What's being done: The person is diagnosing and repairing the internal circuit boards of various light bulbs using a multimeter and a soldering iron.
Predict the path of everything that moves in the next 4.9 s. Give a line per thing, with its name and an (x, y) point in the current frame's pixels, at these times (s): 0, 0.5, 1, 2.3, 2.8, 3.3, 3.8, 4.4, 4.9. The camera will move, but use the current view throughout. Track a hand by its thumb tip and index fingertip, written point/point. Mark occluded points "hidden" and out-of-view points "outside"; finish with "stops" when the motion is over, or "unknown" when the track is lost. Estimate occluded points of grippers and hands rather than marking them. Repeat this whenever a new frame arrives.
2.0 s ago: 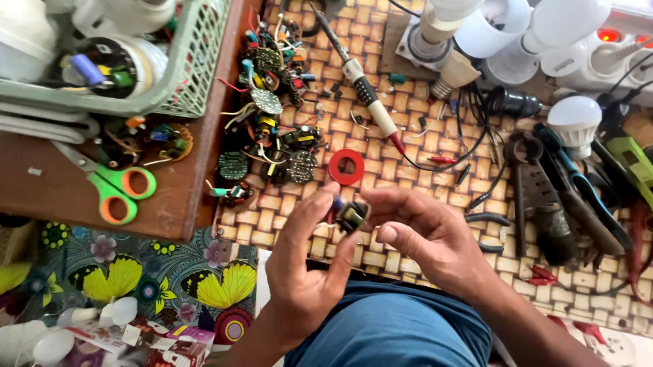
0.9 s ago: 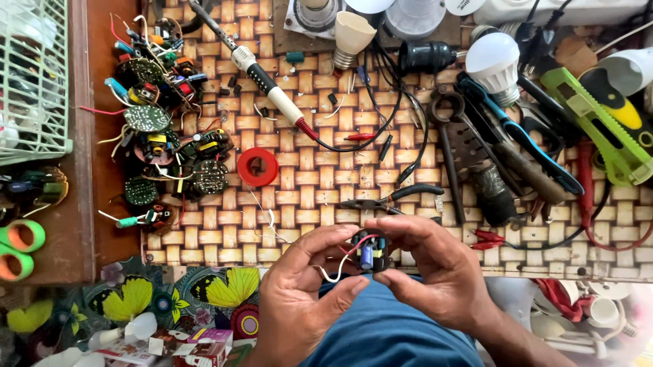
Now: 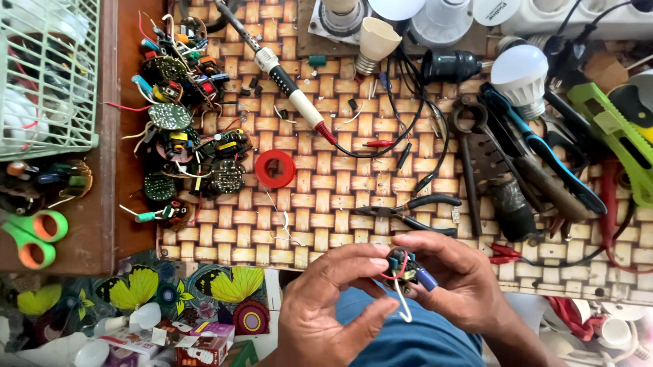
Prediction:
small round circuit board with blue capacitor: (404, 269) (404, 274) (390, 263) (411, 218) (441, 210) (504, 201) (480, 208) (492, 206) (495, 208)
rusty brown-handled tool: (549, 188) (549, 188) (549, 188) (549, 188) (549, 188) (554, 186) (525, 158) (516, 141) (516, 141)
left hand: (394, 302)/(383, 268) (377, 292)/(350, 230) (382, 292)/(371, 242) (410, 238)/(402, 195) (435, 230)/(428, 186) (493, 209)/(493, 171) (468, 216)/(472, 184) (482, 205)/(489, 183) (488, 207)/(494, 190)
right hand: (407, 291)/(401, 242) (403, 300)/(391, 248) (414, 270)/(406, 231) (500, 214)/(535, 179) (457, 201)/(503, 169) (586, 230)/(617, 210) (546, 198)/(573, 175) (557, 241)/(556, 209) (555, 233)/(560, 218)

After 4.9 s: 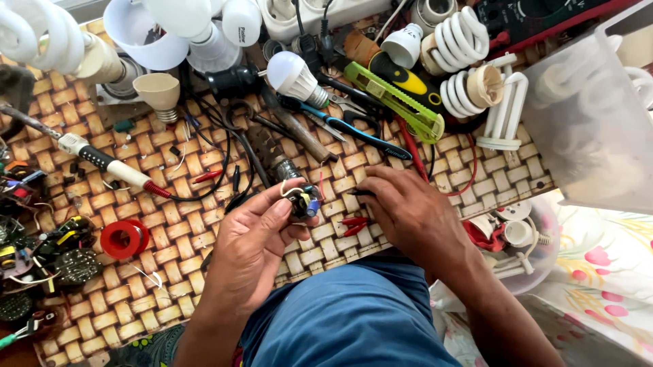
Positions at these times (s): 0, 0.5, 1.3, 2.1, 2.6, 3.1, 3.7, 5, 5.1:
small round circuit board with blue capacitor: (302, 201) (316, 193) (318, 180) (320, 181) (317, 183) (309, 184) (317, 188) (325, 188) (325, 187)
black alligator clip: (360, 192) (352, 175) (349, 185) (347, 185) (349, 183) (341, 183) (349, 186) (353, 191) (353, 191)
brownish alligator clip test lead: hidden hidden hidden hidden (419, 137) (425, 140) hidden (344, 178) (344, 178)
left hand: (287, 205)/(302, 184) (304, 193)/(319, 172) (314, 186)/(305, 165) (319, 192)/(301, 172) (320, 195)/(300, 175) (307, 195)/(290, 175) (319, 197)/(301, 175) (326, 198)/(308, 173) (327, 198)/(310, 173)
right hand: (362, 199)/(360, 185) (363, 186)/(359, 170) (356, 188)/(356, 176) (356, 192)/(352, 174) (415, 143)/(415, 127) (425, 144)/(421, 136) (387, 165)/(387, 155) (361, 180)/(354, 173) (365, 178)/(354, 172)

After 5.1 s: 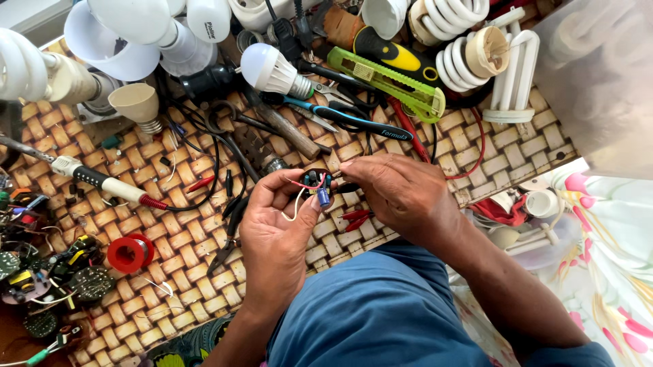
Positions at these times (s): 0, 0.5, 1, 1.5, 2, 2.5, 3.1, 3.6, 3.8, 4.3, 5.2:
small round circuit board with blue capacitor: (317, 187) (318, 187) (321, 187) (321, 186) (321, 185) (323, 187) (320, 186) (316, 150) (309, 137) (307, 133) (347, 148)
black alligator clip: (347, 188) (346, 188) (349, 190) (351, 189) (351, 189) (350, 189) (349, 186) (338, 166) (328, 157) (327, 160) (337, 173)
brownish alligator clip test lead: (338, 173) (339, 174) (341, 176) (342, 176) (342, 176) (342, 177) (368, 177) (364, 171) (364, 171) (364, 171) (389, 101)
left hand: (320, 198)/(300, 173) (321, 199)/(300, 174) (323, 200)/(303, 177) (323, 201)/(303, 177) (321, 198)/(302, 178) (326, 200)/(303, 177) (325, 200)/(302, 177) (311, 159)/(300, 132) (301, 142)/(294, 119) (298, 136)/(295, 117) (346, 152)/(345, 125)
right hand: (359, 173)/(344, 168) (359, 178)/(346, 171) (358, 177)/(348, 171) (355, 177)/(350, 169) (355, 176)/(351, 170) (357, 176)/(349, 169) (373, 171)/(371, 161) (395, 173)/(390, 163) (390, 152)/(398, 129) (349, 196)/(378, 157) (384, 110)/(397, 85)

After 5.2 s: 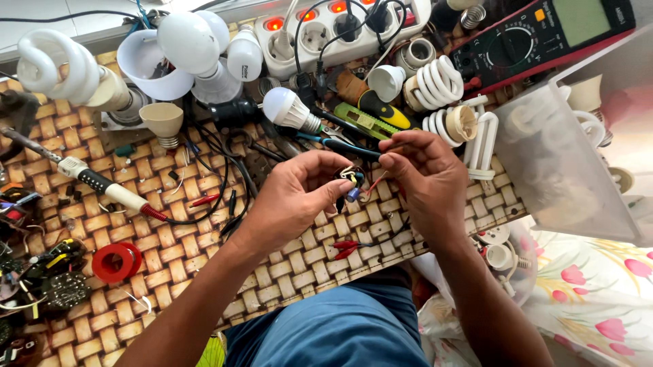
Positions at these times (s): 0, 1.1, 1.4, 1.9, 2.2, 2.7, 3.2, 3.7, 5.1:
brownish alligator clip test lead: (388, 150) (369, 166) (370, 169) (366, 170) (369, 169) (370, 168) (365, 168) stops
right hand: (384, 156)/(396, 138) (373, 169)/(375, 158) (375, 170)/(371, 165) (376, 164)/(369, 164) (377, 169)/(371, 157) (377, 159)/(365, 126) (373, 171)/(357, 154) (370, 169)/(358, 157) (390, 211)/(392, 215)

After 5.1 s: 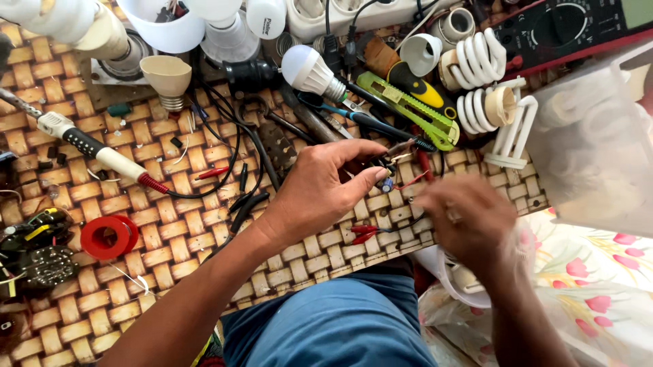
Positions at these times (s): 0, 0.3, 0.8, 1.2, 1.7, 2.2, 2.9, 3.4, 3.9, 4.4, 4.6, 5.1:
small round circuit board with blue capacitor: (385, 171) (385, 171) (383, 171) (386, 170) (391, 167) (391, 169) (385, 179) (383, 184) (372, 183) (376, 194) (380, 196) (385, 200)
brownish alligator clip test lead: (401, 148) (400, 147) (399, 146) (402, 147) (409, 144) (410, 146) (405, 157) (405, 155) (400, 158) (403, 166) stops
red alligator clip: (362, 229) (362, 229) (417, 206) (428, 177) (425, 175) (424, 176) (424, 193) (415, 194) (400, 189) hidden hidden hidden
red alligator clip: (362, 238) (360, 238) (423, 211) (423, 185) (420, 181) (420, 182) (421, 199) (429, 181) (419, 185) (396, 191) stops
left hand: (385, 171)/(387, 153) (385, 172)/(388, 146) (380, 171)/(388, 146) (382, 169)/(391, 148) (385, 166)/(394, 143) (386, 167)/(393, 142) (390, 180)/(397, 147) (391, 171)/(399, 163) (389, 172)/(392, 165) (396, 184)/(398, 180) (393, 185)/(402, 179) (393, 187)/(404, 185)
right hand: (423, 194)/(424, 199) (367, 239)/(365, 223) (410, 214)/(413, 200) (426, 192)/(422, 178) (428, 179)/(422, 173) (430, 182)/(421, 176) (427, 202)/(424, 193) (439, 191)/(424, 175) (409, 193)/(416, 175) (396, 201)/(395, 181) (399, 200)/(397, 185) (398, 201)/(397, 188)

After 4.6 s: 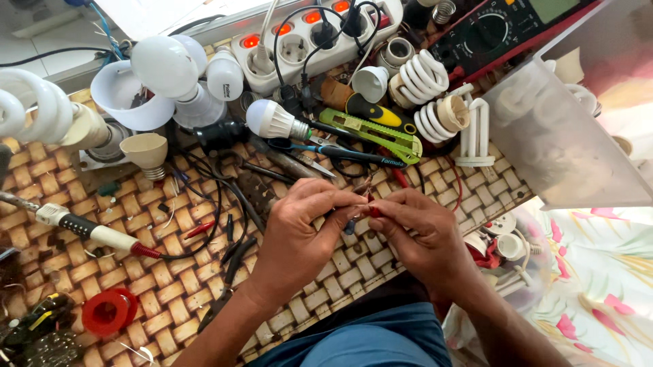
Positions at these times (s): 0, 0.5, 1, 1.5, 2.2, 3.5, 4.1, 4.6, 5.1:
small round circuit board with blue capacitor: (349, 220) (354, 223) (354, 224) (354, 224) (349, 220) (339, 218) (340, 218) (339, 219) (334, 223)
red alligator clip: hidden hidden hidden hidden (373, 217) (364, 213) (364, 211) (363, 212) (359, 214)
red alligator clip: (374, 212) (373, 215) (375, 214) (375, 213) (370, 209) (363, 206) (362, 204) (363, 205) (358, 207)
black power plug: (288, 97) (288, 97) (288, 97) (288, 97) (288, 97) (288, 97) (288, 97) (289, 100) (298, 64)
left hand: (359, 207)/(366, 200) (359, 209)/(369, 205) (360, 210)/(371, 208) (360, 210)/(369, 204) (352, 208)/(358, 205) (343, 204)/(346, 201) stops
right hand: (374, 220)/(369, 207) (372, 221)/(369, 209) (375, 220)/(368, 209) (374, 221)/(370, 208) (384, 223)/(370, 206) (304, 87)/(308, 89) (310, 95)/(304, 96) (283, 95)/(299, 93) (293, 86)/(289, 79)

